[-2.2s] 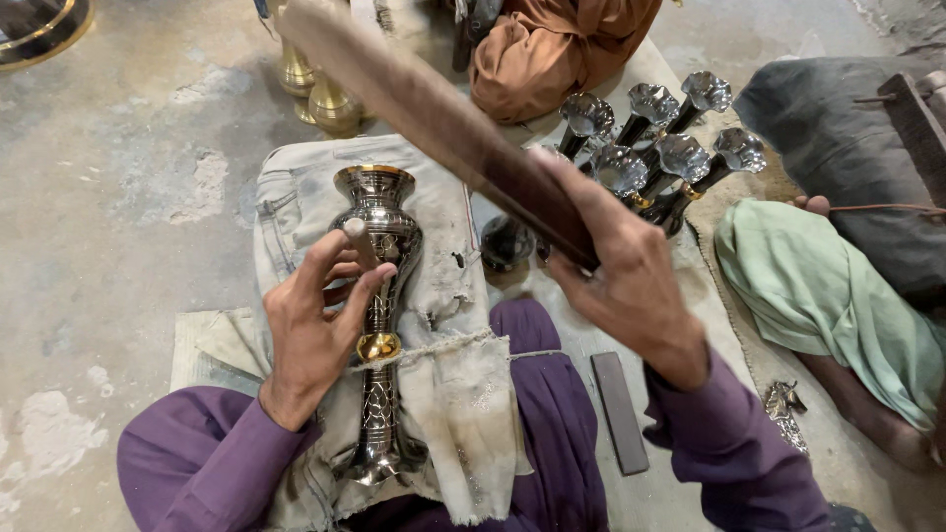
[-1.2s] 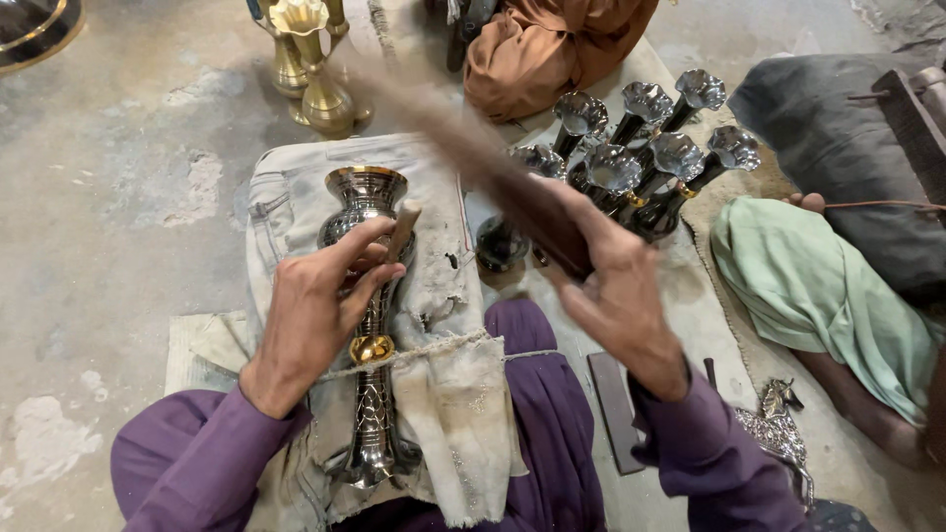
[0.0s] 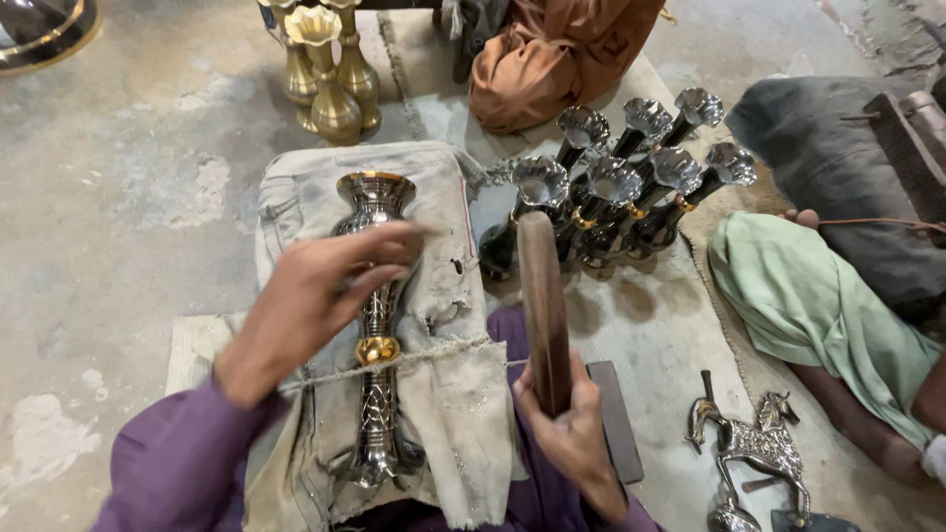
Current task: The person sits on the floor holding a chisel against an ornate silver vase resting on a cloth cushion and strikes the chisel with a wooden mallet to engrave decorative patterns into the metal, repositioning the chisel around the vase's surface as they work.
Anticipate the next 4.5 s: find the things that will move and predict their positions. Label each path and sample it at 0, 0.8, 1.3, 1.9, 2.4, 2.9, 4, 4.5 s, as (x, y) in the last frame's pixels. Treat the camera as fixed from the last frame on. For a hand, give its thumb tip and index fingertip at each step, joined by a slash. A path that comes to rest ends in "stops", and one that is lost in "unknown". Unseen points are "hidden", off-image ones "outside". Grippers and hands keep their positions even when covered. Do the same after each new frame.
flat wooden mallet: (544, 313) (389, 499) (613, 340) (493, 277) (521, 268) (489, 219) (422, 139) (398, 137)
slim engraving chisel: (406, 236) (341, 354) (402, 243) (450, 268) (445, 266) (428, 241) (363, 251) (372, 240)
left hand: (393, 277)/(414, 231) (368, 375)/(343, 340) (395, 281)/(404, 225) (423, 290)/(461, 255) (427, 282)/(457, 247) (410, 269)/(421, 223) (387, 266)/(347, 225) (388, 265)/(363, 221)
right hand: (516, 385)/(527, 365) (410, 504)/(394, 473) (485, 378)/(513, 364) (530, 351)/(535, 285) (558, 336)/(576, 286) (561, 283)/(562, 206) (559, 215)/(530, 141) (540, 211)/(494, 140)

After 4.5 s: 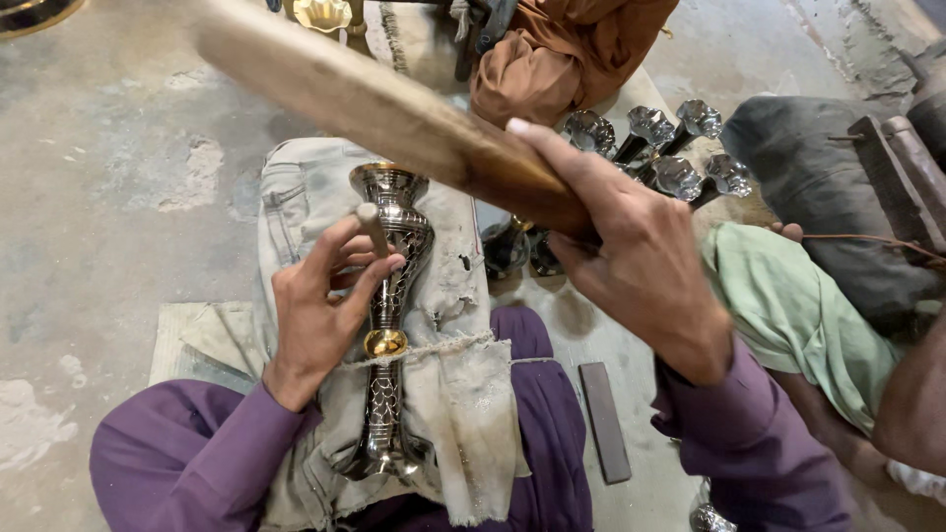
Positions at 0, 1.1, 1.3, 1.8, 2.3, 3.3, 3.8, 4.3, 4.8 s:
flat wooden mallet: (414, 130) (523, 244) (520, 258) (490, 272) (603, 244) (460, 126) (477, 158) (460, 207) (504, 194)
slim engraving chisel: (375, 233) (447, 248) (444, 249) (449, 247) (452, 248) (385, 227) (374, 244) (377, 247) (424, 231)
left hand: (390, 259)/(367, 214) (424, 275)/(448, 227) (425, 276)/(449, 230) (430, 268)/(457, 229) (433, 268)/(461, 232) (394, 252)/(379, 210) (392, 259)/(360, 218) (392, 256)/(364, 226) (412, 257)/(414, 207)
right hand: (550, 211)/(513, 139) (553, 317)/(561, 264) (546, 324)/(552, 281) (531, 342)/(527, 269) (561, 308)/(579, 263) (569, 211)/(543, 132) (577, 209)/(559, 146) (564, 200)/(518, 164) (587, 232)/(584, 176)

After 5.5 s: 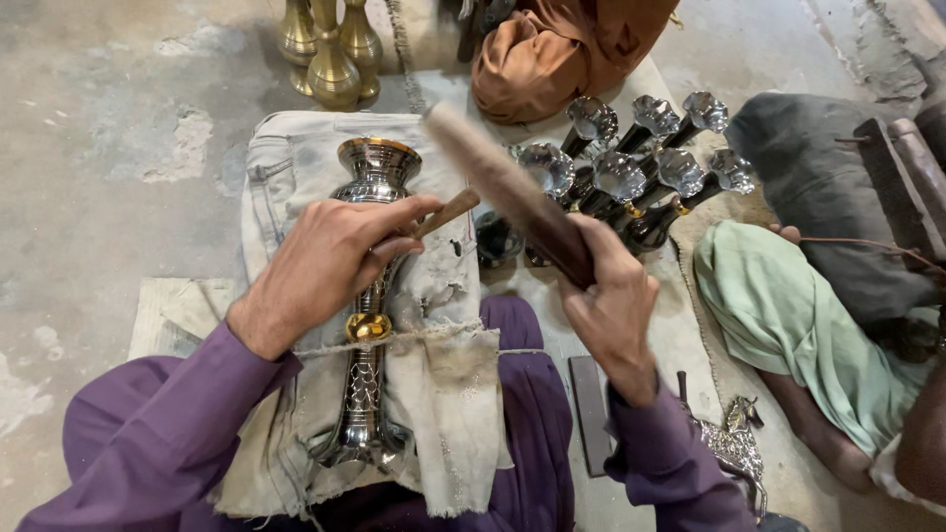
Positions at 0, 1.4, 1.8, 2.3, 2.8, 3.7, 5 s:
flat wooden mallet: (514, 198) (589, 201) (495, 178) (460, 158) (376, 97) (494, 184) (537, 205)
slim engraving chisel: (439, 217) (445, 215) (413, 197) (374, 197) (367, 211) (386, 217) (435, 180)
left hand: (419, 247)/(439, 194) (422, 236)/(449, 198) (400, 226)/(400, 172) (392, 223)/(370, 178) (392, 227)/(353, 189) (395, 226)/(377, 184) (418, 217)/(443, 168)
right hand: (561, 261)/(560, 229) (575, 266)/(596, 224) (592, 225)/(574, 149) (577, 184)/(553, 123) (563, 183)/(531, 87) (574, 183)/(547, 122) (568, 279)/(568, 209)

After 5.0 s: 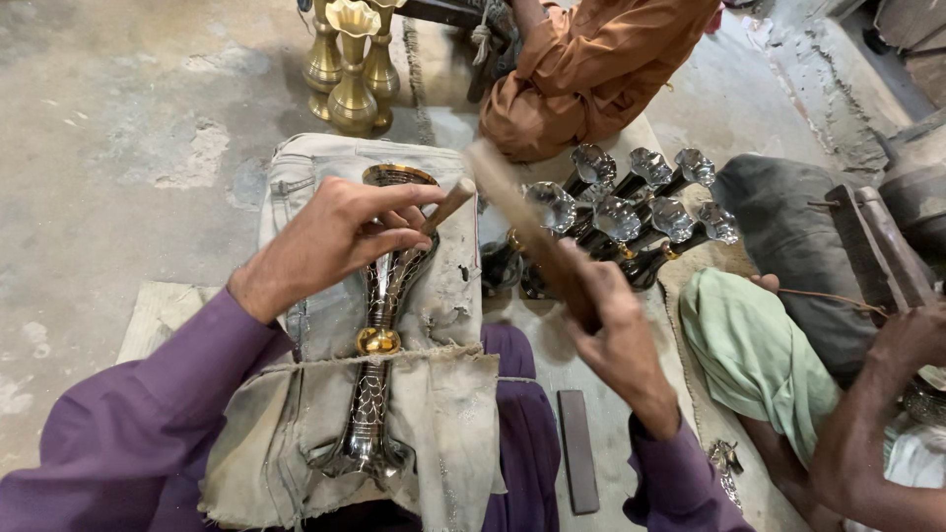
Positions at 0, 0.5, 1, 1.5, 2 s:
flat wooden mallet: (537, 239) (618, 245) (593, 201) (559, 136) (439, 141)
slim engraving chisel: (445, 208) (464, 241) (447, 217) (425, 206) (377, 217)
left hand: (426, 241)/(453, 198) (435, 256)/(473, 222) (429, 246)/(451, 193) (415, 238)/(417, 188) (401, 237)/(380, 204)
right hand: (561, 312)/(566, 245) (576, 303)/(607, 252) (581, 282)/(605, 216) (616, 234)/(614, 148) (555, 169)/(508, 100)

